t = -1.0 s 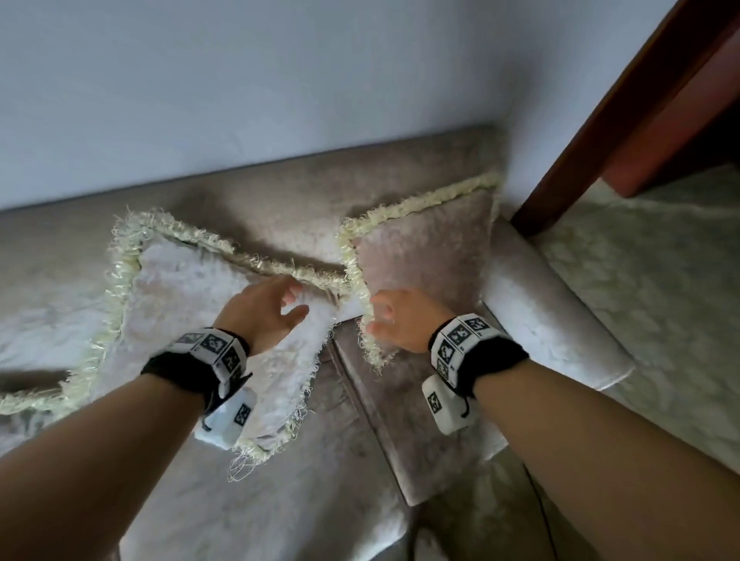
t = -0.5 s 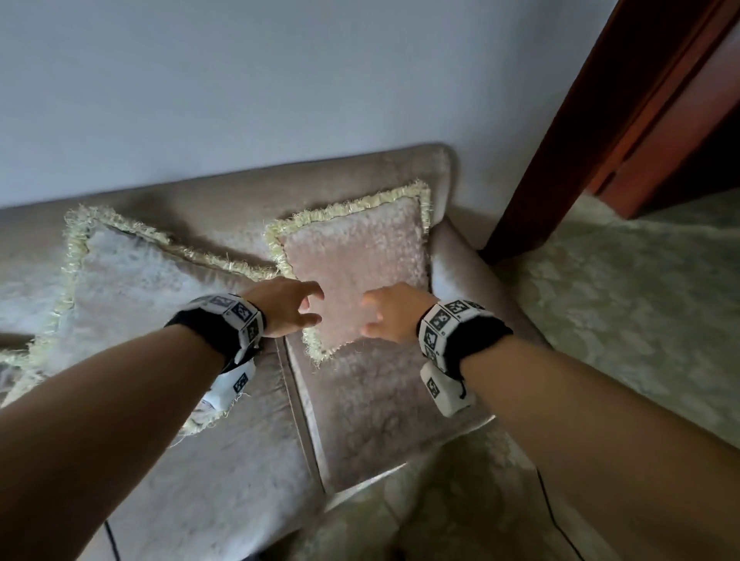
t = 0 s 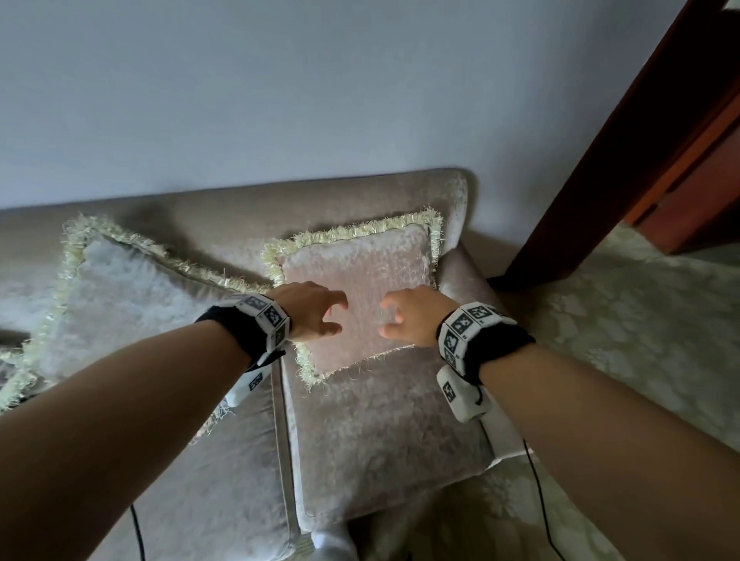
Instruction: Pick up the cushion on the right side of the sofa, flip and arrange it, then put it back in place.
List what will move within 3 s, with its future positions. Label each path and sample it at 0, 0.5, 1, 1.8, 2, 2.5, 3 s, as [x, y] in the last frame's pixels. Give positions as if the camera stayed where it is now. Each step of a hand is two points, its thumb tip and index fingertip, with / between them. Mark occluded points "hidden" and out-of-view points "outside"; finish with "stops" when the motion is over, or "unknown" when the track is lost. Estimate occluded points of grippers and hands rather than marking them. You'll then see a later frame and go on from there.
pinkish fringed velvet cushion: [356, 289] [356, 289] [356, 289] [372, 266] [376, 256] [368, 264] [379, 262]
left hand: [345, 329]/[351, 306] [359, 295]/[357, 279] [350, 309]/[326, 290] [351, 299]/[310, 292] [362, 301]/[323, 306] [344, 314]/[320, 323] [346, 295]/[331, 306]
right hand: [379, 329]/[385, 305] [394, 294]/[394, 280] [409, 289]/[417, 259] [399, 262]/[409, 231] [399, 250]/[397, 217] [386, 256]/[383, 226] [413, 256]/[407, 237]

